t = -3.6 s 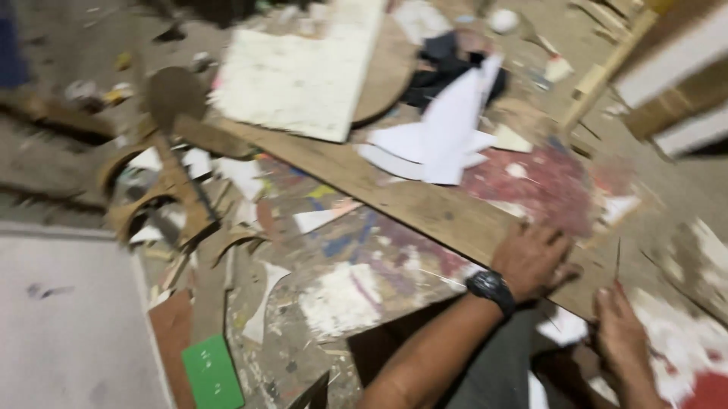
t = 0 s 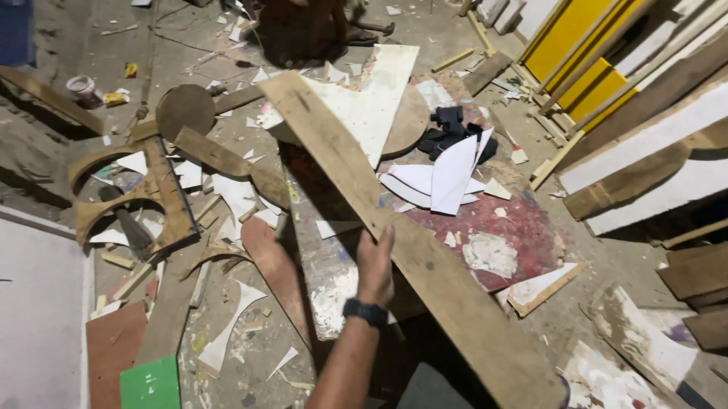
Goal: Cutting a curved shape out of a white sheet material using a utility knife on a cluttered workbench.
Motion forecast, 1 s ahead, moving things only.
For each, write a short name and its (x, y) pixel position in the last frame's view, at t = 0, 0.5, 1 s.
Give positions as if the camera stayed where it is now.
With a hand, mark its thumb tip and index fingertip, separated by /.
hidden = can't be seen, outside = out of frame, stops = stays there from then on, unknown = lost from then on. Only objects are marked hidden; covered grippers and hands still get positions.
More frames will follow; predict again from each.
long wooden plank: (400, 236) (367, 225) (370, 187)
left hand: (390, 226)/(380, 220) (347, 198)/(345, 195) (341, 169)/(345, 164)

